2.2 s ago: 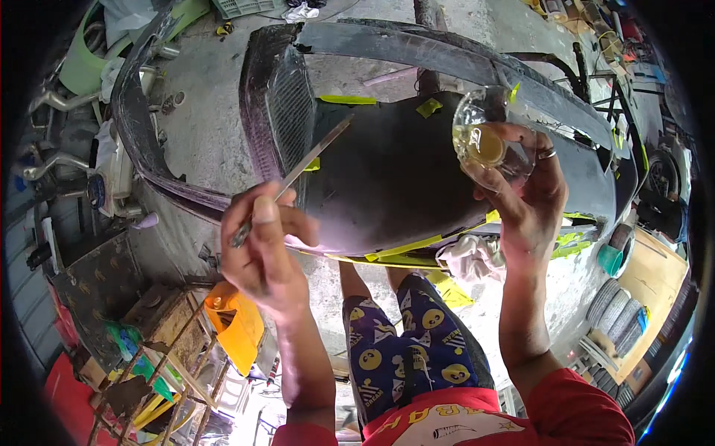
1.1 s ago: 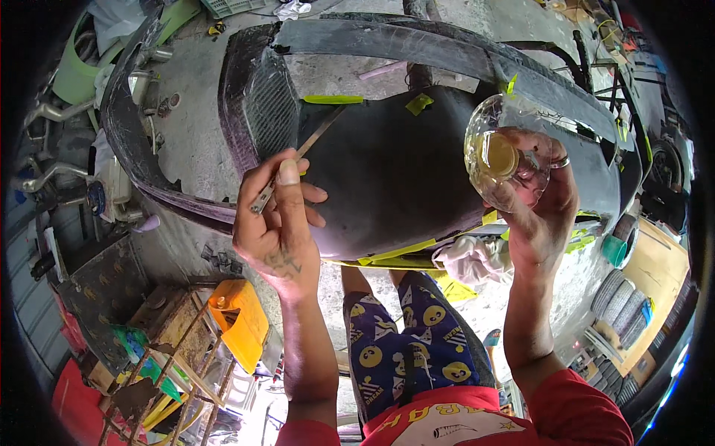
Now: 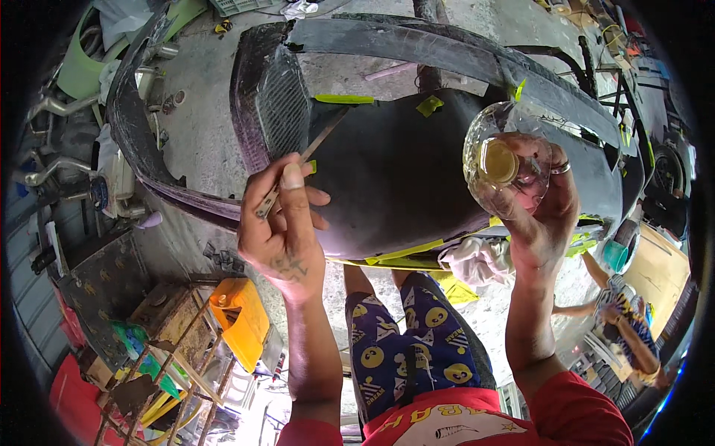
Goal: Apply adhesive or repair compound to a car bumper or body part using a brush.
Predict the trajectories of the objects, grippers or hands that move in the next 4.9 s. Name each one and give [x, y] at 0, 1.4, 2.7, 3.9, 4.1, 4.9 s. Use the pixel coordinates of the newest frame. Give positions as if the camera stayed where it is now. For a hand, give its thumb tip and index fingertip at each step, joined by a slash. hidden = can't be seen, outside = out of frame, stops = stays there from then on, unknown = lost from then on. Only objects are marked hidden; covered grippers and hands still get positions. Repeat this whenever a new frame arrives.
thin metal applicator blade: [304, 157] [296, 158] [283, 169] [294, 168] [292, 168] [275, 162]
left hand: [288, 168]/[287, 153] [283, 169]/[281, 152] [276, 185]/[272, 165] [298, 185]/[299, 164] [291, 183]/[301, 162] [264, 176]/[269, 154]

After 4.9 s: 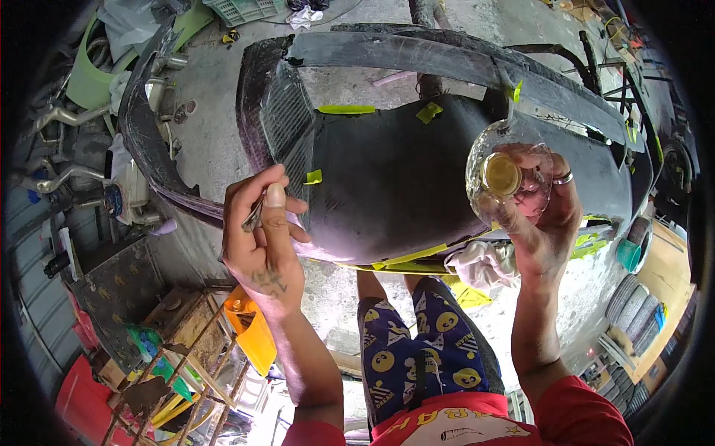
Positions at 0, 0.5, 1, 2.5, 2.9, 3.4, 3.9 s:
thin metal applicator blade: [280, 173] [278, 180] [251, 291] [276, 179] [284, 176] [286, 176] [279, 181]
clear plastic cup of amber resin: [508, 174] [506, 176] [384, 194] [518, 150] [530, 144] [528, 146] [517, 144]
left hand: [270, 187]/[275, 165] [256, 205]/[261, 179] [181, 347]/[214, 305] [259, 206]/[261, 185] [271, 200]/[274, 181] [271, 200]/[275, 182] [265, 203]/[268, 185]
right hand: [483, 202]/[515, 153] [482, 202]/[512, 155] [399, 217]/[410, 171] [483, 166]/[523, 129] [502, 157]/[532, 121] [498, 162]/[529, 123] [482, 167]/[525, 124]

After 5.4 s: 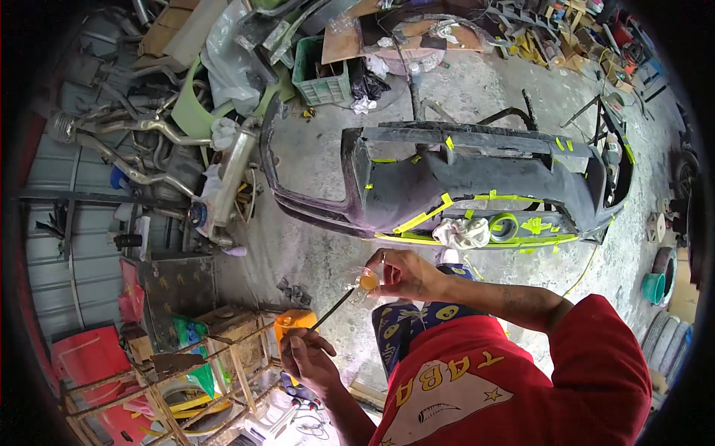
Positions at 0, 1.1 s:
thin metal applicator blade: [325, 318] [278, 355]
clear plastic cup of amber resin: [368, 283] [336, 331]
left hand: [290, 338]/[300, 330] [251, 364]/[262, 358]
right hand: [374, 296]/[372, 271] [343, 340]/[341, 320]

